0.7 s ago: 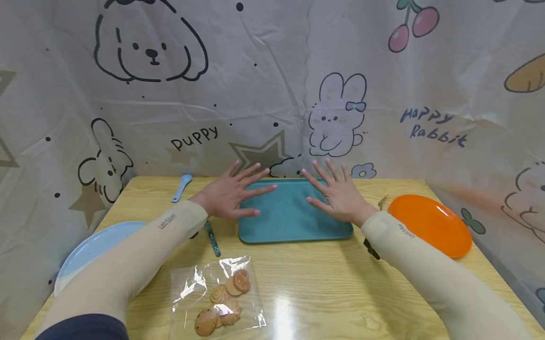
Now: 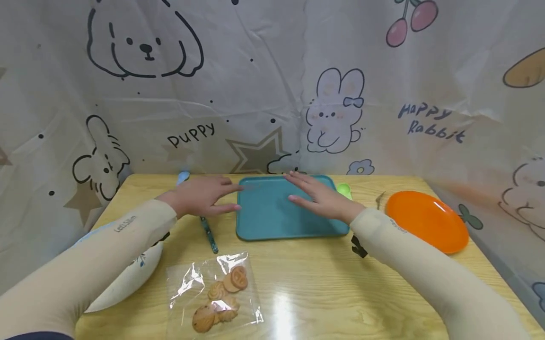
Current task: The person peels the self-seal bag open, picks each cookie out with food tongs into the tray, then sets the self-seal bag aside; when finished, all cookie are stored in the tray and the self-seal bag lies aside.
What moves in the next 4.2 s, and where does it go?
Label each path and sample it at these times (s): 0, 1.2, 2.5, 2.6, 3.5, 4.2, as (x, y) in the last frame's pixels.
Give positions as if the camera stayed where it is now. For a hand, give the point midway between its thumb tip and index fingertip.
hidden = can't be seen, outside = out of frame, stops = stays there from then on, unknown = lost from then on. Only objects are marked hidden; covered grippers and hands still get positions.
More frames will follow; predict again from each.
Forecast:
clear self-seal cookie bag: (214, 296) (215, 299) (289, 288) stops
smiley-face cookie: (239, 277) (242, 281) (313, 275) stops
plain round cookie: (230, 283) (233, 287) (303, 278) stops
swirled butter cookie: (216, 291) (219, 293) (290, 281) stops
left hand: (242, 198) (190, 269) (262, 252) (264, 252) (287, 252) (286, 251)
right hand: (286, 188) (242, 256) (314, 253) (317, 252) (315, 251) (317, 248)

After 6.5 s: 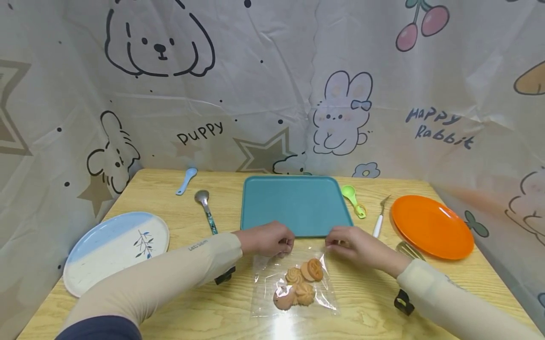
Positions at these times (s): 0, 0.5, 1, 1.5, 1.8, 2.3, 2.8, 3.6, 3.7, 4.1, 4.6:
left hand: (288, 249) (289, 249) (289, 249) (289, 249) (289, 249) (290, 249) (290, 250) (289, 267) (286, 268) (282, 268) (282, 259)
right hand: (325, 247) (324, 243) (333, 269) (339, 283) (344, 289) (339, 264) (328, 268) (330, 263) stops

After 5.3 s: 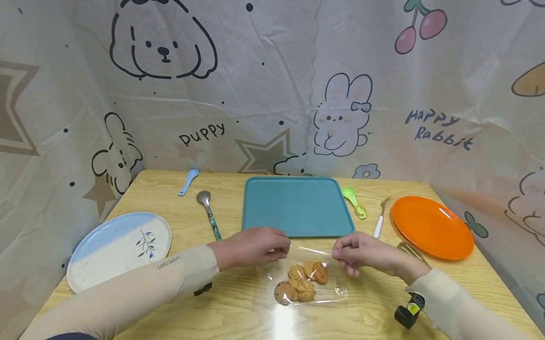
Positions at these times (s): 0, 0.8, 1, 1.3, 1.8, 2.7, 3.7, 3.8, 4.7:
metal food tongs: (413, 252) (413, 252) (439, 288) (436, 285) (416, 260) (379, 273) (375, 273) (373, 273) (376, 221)
smiley-face cookie: (320, 273) (320, 272) (320, 272) (320, 272) (320, 272) (320, 272) (318, 270) (317, 270) (329, 207)
right hand: (334, 256) (422, 266) (429, 284) (431, 290) (416, 261) (385, 277) (379, 278) (378, 278) (377, 229)

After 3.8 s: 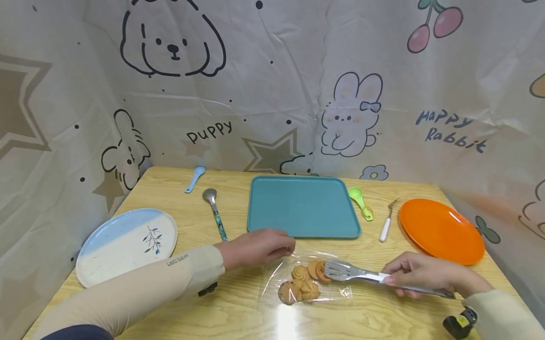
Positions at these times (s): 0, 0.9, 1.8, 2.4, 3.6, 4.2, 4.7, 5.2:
metal food tongs: (382, 278) (387, 225) (307, 202) (337, 198) (389, 272) (372, 271) (364, 269) (408, 269)
smiley-face cookie: (323, 271) (336, 208) (274, 189) stops
plain round cookie: (313, 269) (313, 269) (313, 269) (313, 269) (313, 269) (313, 269) (305, 266) (342, 257)
right hand: (384, 281) (385, 232) (305, 204) (335, 205) (393, 276) (376, 274) (370, 273) (410, 272)

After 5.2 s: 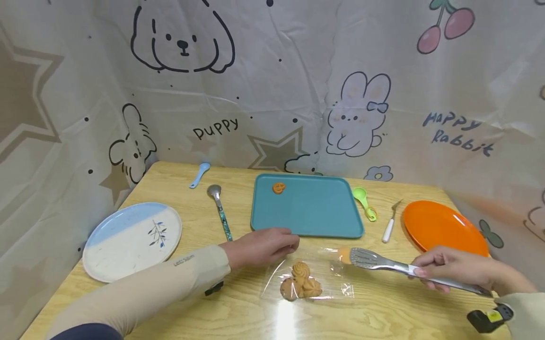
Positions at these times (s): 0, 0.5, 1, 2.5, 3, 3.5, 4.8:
metal food tongs: (411, 270) (388, 222) (347, 194) (340, 195) (348, 194) (394, 217) (364, 266)
plain round cookie: (346, 256) (338, 198) (312, 179) (303, 189) stops
right hand: (413, 273) (386, 228) (347, 202) (348, 202) (352, 201) (391, 222) (369, 270)

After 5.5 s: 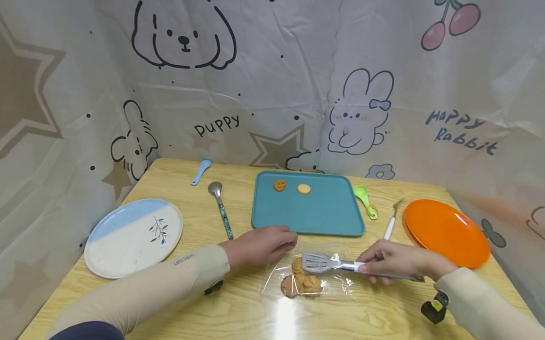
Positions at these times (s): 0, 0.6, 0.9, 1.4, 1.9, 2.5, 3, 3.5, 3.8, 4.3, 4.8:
metal food tongs: (357, 266) (397, 269) (420, 256) (380, 219) (363, 210) (375, 208) (400, 221) (413, 263) (400, 267) (378, 270) (366, 273)
swirled butter cookie: (300, 266) (333, 259) (356, 234) (336, 198) (328, 190) stops
right hand: (361, 271) (398, 273) (417, 259) (376, 222) (359, 212) (369, 210) (398, 228) (412, 264) (402, 270) (382, 274) (371, 275)

